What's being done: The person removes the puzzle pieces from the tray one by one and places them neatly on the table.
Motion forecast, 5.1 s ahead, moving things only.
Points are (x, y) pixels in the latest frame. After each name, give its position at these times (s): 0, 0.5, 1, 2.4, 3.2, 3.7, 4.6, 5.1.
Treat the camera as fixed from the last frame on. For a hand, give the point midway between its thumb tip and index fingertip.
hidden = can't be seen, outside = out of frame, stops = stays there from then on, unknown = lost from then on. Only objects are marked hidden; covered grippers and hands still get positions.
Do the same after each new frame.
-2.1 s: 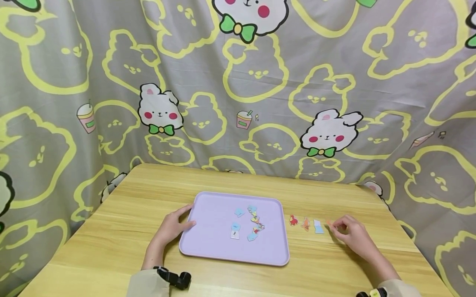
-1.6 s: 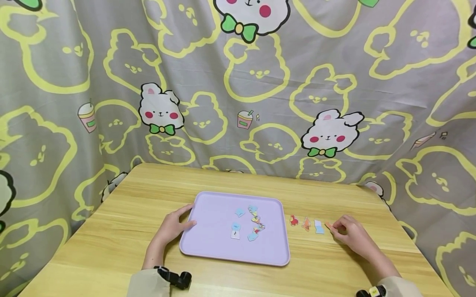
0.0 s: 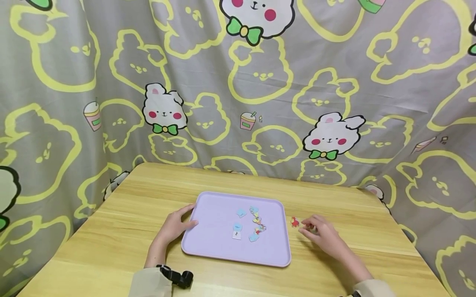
blue and red puzzle piece: (257, 233) (257, 233) (257, 233) (258, 235) (255, 231) (263, 233) (287, 234) (298, 236)
right hand: (302, 230) (282, 229) (267, 234) (259, 237) (254, 234) (261, 234) (287, 236) (297, 238)

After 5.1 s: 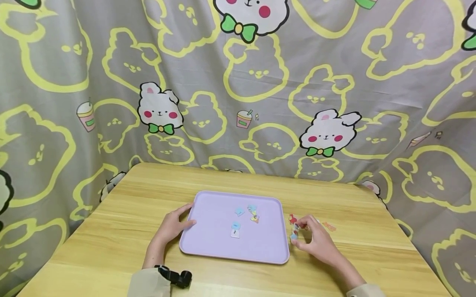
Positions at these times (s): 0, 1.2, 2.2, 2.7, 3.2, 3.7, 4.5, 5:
right hand: (295, 235) (296, 241) (287, 232) (271, 222) (260, 217) (253, 216) (257, 220) (257, 216)

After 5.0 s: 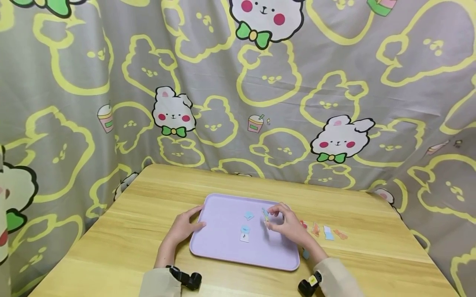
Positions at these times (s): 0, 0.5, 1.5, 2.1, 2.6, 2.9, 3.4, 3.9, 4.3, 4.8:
blue and yellow puzzle piece: (267, 217) (272, 218) (298, 227) (312, 234) (322, 238) (323, 239) (321, 243) stops
right hand: (267, 220) (272, 221) (297, 230) (313, 239) (322, 244) (325, 246) (322, 248) (323, 252) (322, 252) (313, 247)

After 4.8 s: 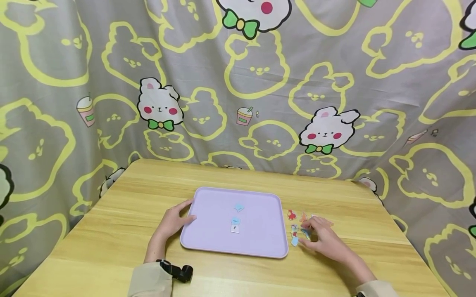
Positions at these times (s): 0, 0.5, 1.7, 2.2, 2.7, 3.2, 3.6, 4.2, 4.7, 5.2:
blue and white puzzle piece: (235, 225) (235, 225) (235, 225) (237, 227) (237, 226) (236, 223) (241, 223) (253, 224) (264, 224) (280, 225)
right hand: (302, 236) (279, 230) (234, 227) (236, 230) (237, 229) (236, 226) (240, 226) (253, 226) (265, 227) (280, 227)

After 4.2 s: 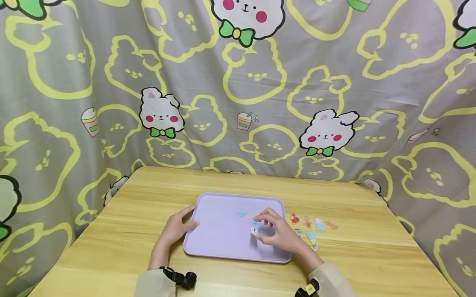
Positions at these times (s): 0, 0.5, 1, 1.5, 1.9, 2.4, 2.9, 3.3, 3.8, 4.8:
blue and white puzzle piece: (255, 229) (267, 228) (282, 228) (298, 231) (311, 234) (323, 236) (328, 237) (327, 240) stops
right hand: (255, 230) (266, 231) (281, 230) (299, 233) (312, 235) (324, 238) (328, 240) (328, 242) (327, 244) (324, 241)

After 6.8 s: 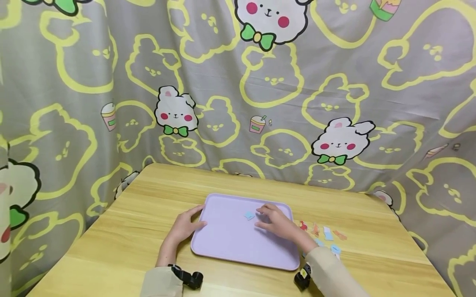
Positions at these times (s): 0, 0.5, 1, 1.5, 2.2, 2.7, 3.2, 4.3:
small light blue puzzle piece: (250, 215) (250, 216) (252, 219) (254, 224) (256, 228) (254, 224) (259, 223) (303, 233)
right hand: (256, 219) (249, 218) (250, 223) (254, 226) (256, 231) (253, 228) (258, 226) (303, 235)

